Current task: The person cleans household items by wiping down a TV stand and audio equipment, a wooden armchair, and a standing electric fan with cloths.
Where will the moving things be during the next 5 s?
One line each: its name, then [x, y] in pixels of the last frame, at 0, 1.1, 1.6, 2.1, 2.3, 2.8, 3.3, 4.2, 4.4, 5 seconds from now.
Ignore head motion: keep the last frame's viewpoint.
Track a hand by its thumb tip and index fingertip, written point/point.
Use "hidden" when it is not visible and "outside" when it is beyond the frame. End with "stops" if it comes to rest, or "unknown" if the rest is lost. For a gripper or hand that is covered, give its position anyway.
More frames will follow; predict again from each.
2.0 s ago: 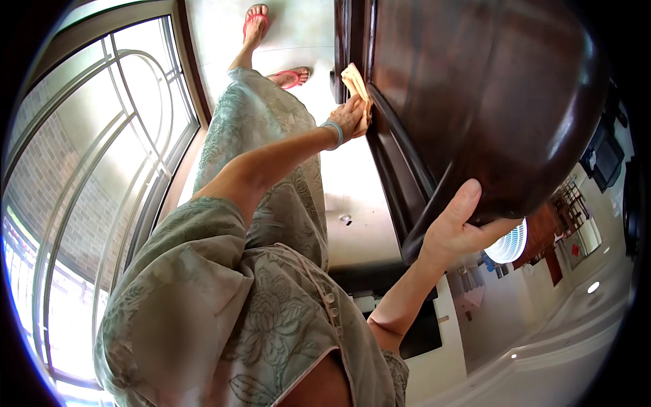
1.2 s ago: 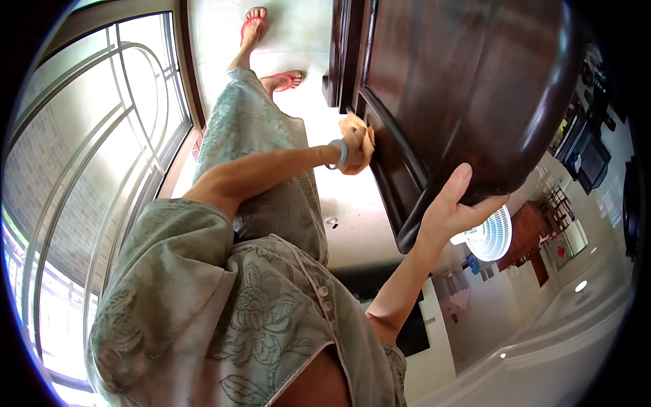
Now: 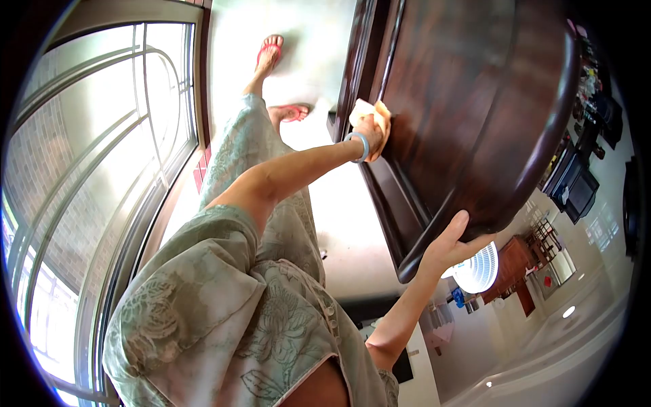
orange cleaning cloth: [373, 124] [402, 32] outside hidden hidden hidden outside [525, 14] [544, 35] outside
left hand: [367, 149]/[367, 136] [409, 53]/[409, 49] outside unknown
right hand: [465, 211]/[493, 213] [461, 216]/[489, 217] [452, 212]/[478, 217] [483, 205]/[532, 207] [506, 199]/[548, 200] [567, 118]/[574, 122] [587, 110]/[558, 104] [578, 114]/[558, 115] [578, 119]/[558, 120] [576, 139]/[572, 142]

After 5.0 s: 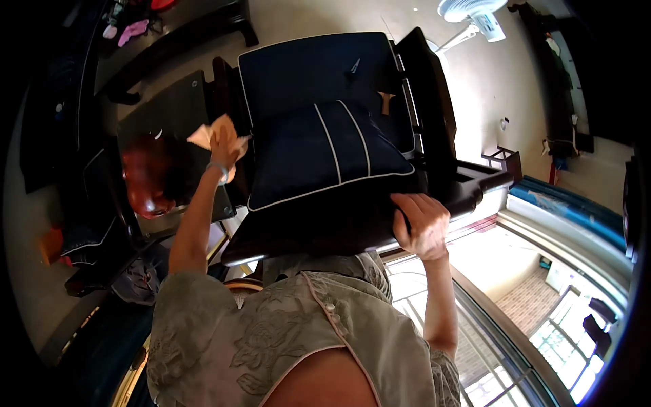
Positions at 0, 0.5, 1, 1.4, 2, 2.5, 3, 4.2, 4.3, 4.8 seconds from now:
orange cleaning cloth: [220, 141] [360, 197] [493, 237] [506, 191] [498, 140] [482, 108] [442, 82] [500, 18] [499, 21] [506, 61]
left hand: [234, 151]/[224, 129] [363, 217]/[354, 179] [500, 221]/[503, 210] [490, 196]/[484, 189] [481, 168]/[476, 181] [490, 162]/[483, 168] [485, 161]/[476, 167] [501, 37]/[480, 26] [504, 36]/[481, 25] [496, 31]/[489, 23]
right hand: [398, 209]/[398, 197] [409, 264]/[452, 233] [500, 242]/[506, 226] [513, 192]/[512, 179] [503, 141]/[494, 123] [486, 120]/[476, 101] [450, 103]/[447, 100] [499, 17]/[498, 9] [499, 22]/[497, 14] [507, 59]/[501, 55]

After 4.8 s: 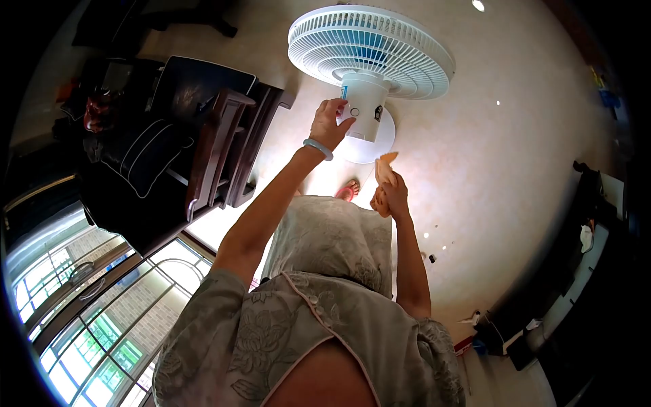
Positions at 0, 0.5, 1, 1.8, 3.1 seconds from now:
orange cleaning cloth: [384, 183] [374, 183] [339, 178] [305, 197] [361, 188]
left hand: [353, 122]/[343, 102] [338, 120]/[333, 114] [341, 146]/[349, 158] [295, 176]/[298, 178] [310, 160]/[310, 154]
right hand: [385, 182]/[386, 171] [384, 167]/[377, 169] [344, 155]/[335, 157] [349, 134]/[350, 135] [363, 178]/[364, 172]

